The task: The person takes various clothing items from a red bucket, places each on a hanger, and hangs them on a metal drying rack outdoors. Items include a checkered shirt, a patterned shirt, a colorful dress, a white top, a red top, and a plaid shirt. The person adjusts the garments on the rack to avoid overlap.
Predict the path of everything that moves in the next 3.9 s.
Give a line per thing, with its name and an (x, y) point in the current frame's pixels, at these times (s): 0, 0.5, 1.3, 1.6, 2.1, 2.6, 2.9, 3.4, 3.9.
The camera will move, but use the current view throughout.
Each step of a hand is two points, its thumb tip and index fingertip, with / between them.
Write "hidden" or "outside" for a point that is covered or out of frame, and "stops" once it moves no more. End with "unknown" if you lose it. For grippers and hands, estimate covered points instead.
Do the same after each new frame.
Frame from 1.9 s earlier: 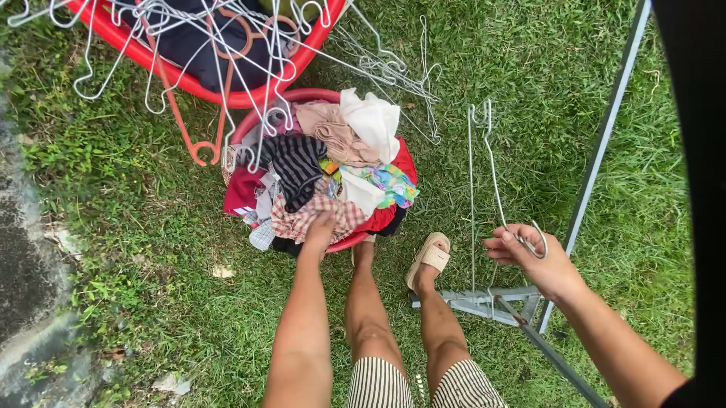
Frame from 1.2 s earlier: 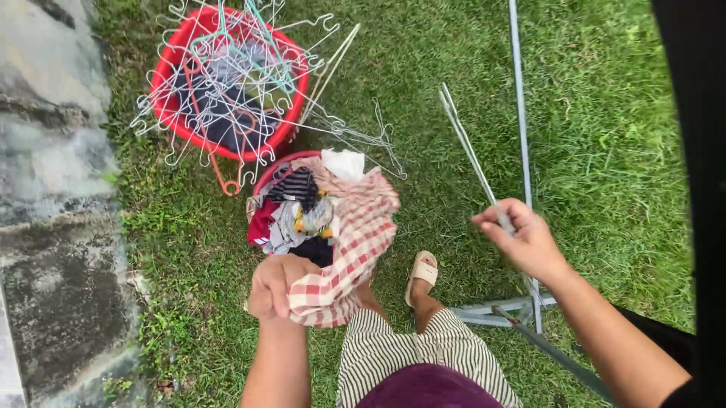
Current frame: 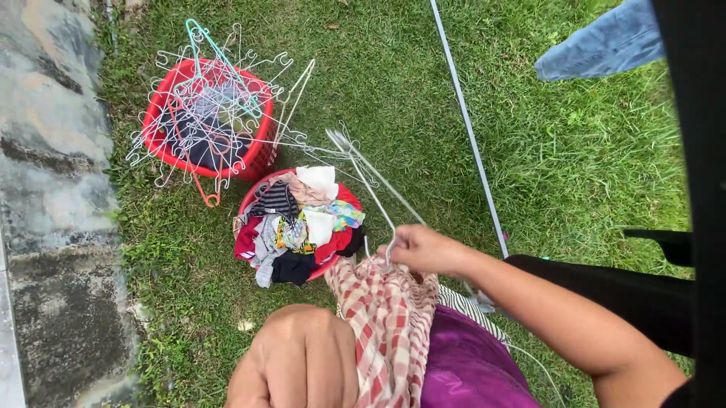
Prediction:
red and white checkered shorts: (386, 323) (365, 248) (394, 251) (373, 248) (414, 233) (436, 258) (453, 247) (424, 261) (399, 230)
white wire hanger: (391, 215) (492, 156) (618, 206) (615, 188) (612, 174) (598, 181) (569, 180) (579, 219) (401, 208)
left hand: outside/(284, 373) (303, 265)/(292, 230) (418, 213)/(408, 198) (398, 217)/(385, 192) (424, 249)/(406, 225) (496, 230)/(467, 223) (492, 227)/(464, 217) (474, 279)/(429, 260) (336, 271)/(301, 265)
right hand: (383, 255)/(404, 258) (454, 220)/(489, 218) (626, 183)/(623, 186) (629, 167)/(639, 182) (620, 152)/(620, 157) (558, 169)/(556, 175) (552, 250)/(591, 222) (431, 275)/(422, 257) (519, 217)/(531, 201)

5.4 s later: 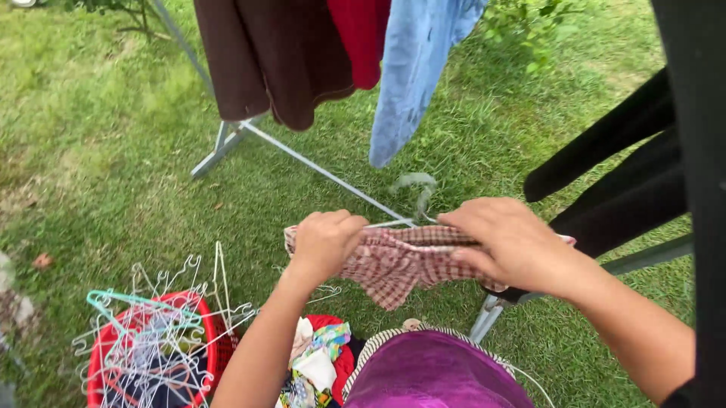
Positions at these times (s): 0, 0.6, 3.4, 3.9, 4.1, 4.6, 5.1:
red and white checkered shorts: (403, 261) (542, 279) hidden hidden hidden hidden hidden
white wire hanger: (422, 223) (504, 148) hidden hidden hidden hidden hidden
white wire hanger: hidden hidden hidden hidden hidden outside (294, 310)
left hand: (368, 230)/(364, 227) (426, 161)/(421, 129) (244, 365)/(247, 361) (193, 369)/(191, 372) (185, 376)/(190, 386) (170, 400)/(173, 392) (313, 347)/(317, 341)
right hand: (454, 254)/(447, 221) (673, 214)/(642, 193) unknown

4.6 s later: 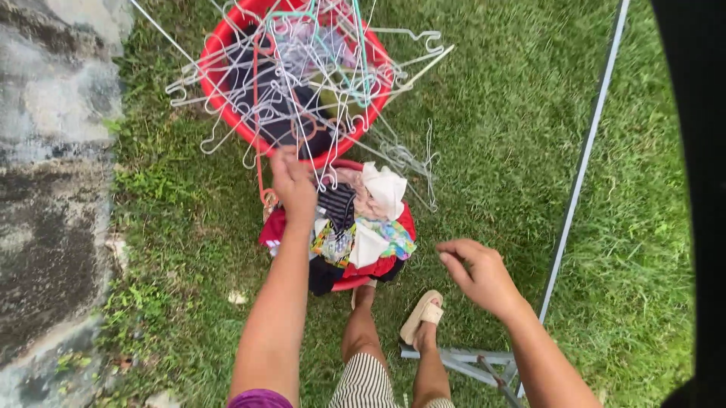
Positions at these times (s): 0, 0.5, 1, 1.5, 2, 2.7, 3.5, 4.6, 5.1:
yellow-green patterned garment: (334, 244) (334, 244) (334, 244) (330, 236) (322, 311) outside outside outside outside
white wire hanger: (216, 82) (458, 252) (479, 257) (490, 272) (516, 300) (513, 402) outside outside hidden
left hand: (290, 161)/(298, 156) (419, 288)/(426, 287) (361, 251)/(358, 247) (315, 251)/(316, 251) (264, 328)/(263, 322) unknown
right hand: (441, 255)/(435, 249) (477, 249)/(462, 247) (496, 260)/(480, 260) (506, 275)/(491, 276) (532, 304)/(513, 306) outside outside outside unknown

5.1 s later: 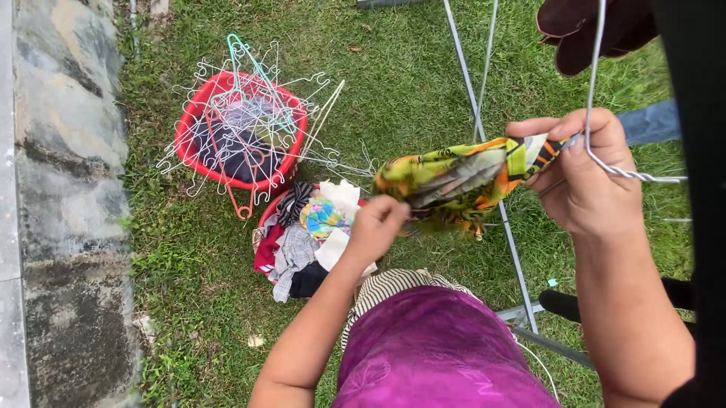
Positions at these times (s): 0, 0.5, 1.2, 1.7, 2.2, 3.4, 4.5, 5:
yellow-green patterned garment: (459, 181) (480, 189) (378, 163) (430, 175) (446, 179) (411, 171) (577, 232) outside
white wire hanger: (561, 130) (575, 140) (540, 184) (497, 150) (585, 138) (412, 142) (713, 198) hidden
left hand: (412, 218)/(409, 218) (417, 220)/(421, 220) (373, 112)/(364, 111) (443, 153)/(439, 118) (490, 129)/(499, 119) (309, 127)/(318, 130) (550, 185)/(567, 164) unknown
right hand: (569, 143)/(561, 136) (578, 152)/(572, 150) (542, 170)/(525, 166) (479, 142)/(475, 134) (432, 205)/(445, 185) (518, 183)/(547, 162) outside outside

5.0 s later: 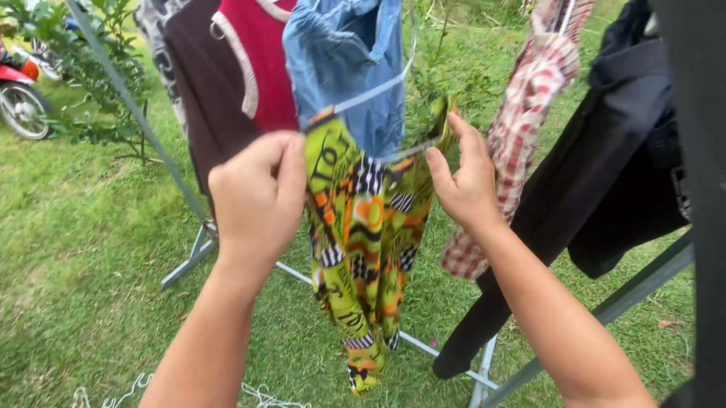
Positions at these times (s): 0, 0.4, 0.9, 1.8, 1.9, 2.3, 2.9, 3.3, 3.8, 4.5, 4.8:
yellow-green patterned garment: (363, 232) (461, 92) (441, 130) hidden hidden hidden hidden hidden hidden hidden hidden
white wire hanger: (391, 102) outside (456, 47) hidden hidden hidden hidden hidden hidden hidden hidden
thin white wire hanger: hidden hidden hidden (264, 400) (264, 400) (264, 400) (264, 400) (265, 394) (270, 379) outside outside
tangled white wire hangers: hidden hidden hidden outside outside outside outside outside (209, 392) outside outside
left hand: (296, 142)/(305, 160) outside/(429, 10) (418, 66)/(399, 45) outside outside outside outside outside outside outside outside
right hand: (432, 149)/(451, 116) (453, 146)/(480, 100) (444, 189)/(449, 147) outside outside outside outside (289, 407)/(292, 407) (301, 397)/(295, 395) outside outside

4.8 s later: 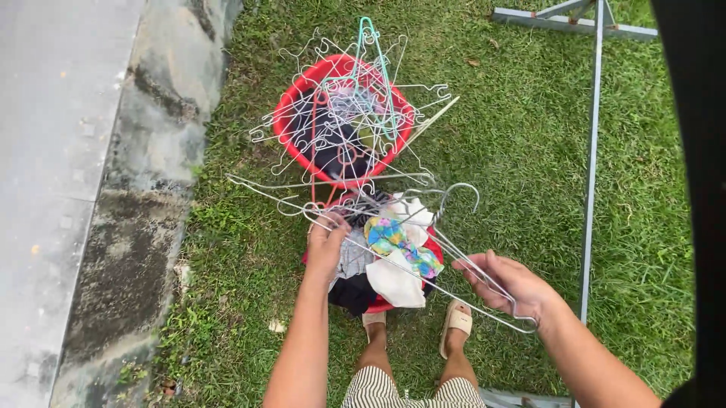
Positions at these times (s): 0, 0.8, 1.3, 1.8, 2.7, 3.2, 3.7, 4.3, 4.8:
thin white wire hanger: (442, 238) (553, 198) (505, 210) (477, 206) (486, 236) (483, 223) (617, 169) outside outside
tangled white wire hangers: (346, 210) (284, 220) (297, 146) (328, 144) (330, 152) stops
multicolored floral garment: (399, 245) (399, 245) (399, 245) (399, 245) (397, 237) (407, 239) (483, 293) (672, 374) outside
left hand: (345, 224)/(344, 220) (308, 217)/(324, 230) (324, 134)/(337, 143) (331, 141)/(340, 156) (380, 232)/(379, 229) (390, 249)/(389, 245) (504, 357)/(505, 357) (598, 395)/(597, 367) outside
right hand: (484, 254)/(460, 266) (558, 253)/(547, 254) (524, 272)/(515, 279) (495, 274)/(496, 269) (502, 290)/(502, 295) (496, 284)/(497, 289) (539, 292)/(554, 290) outside outside

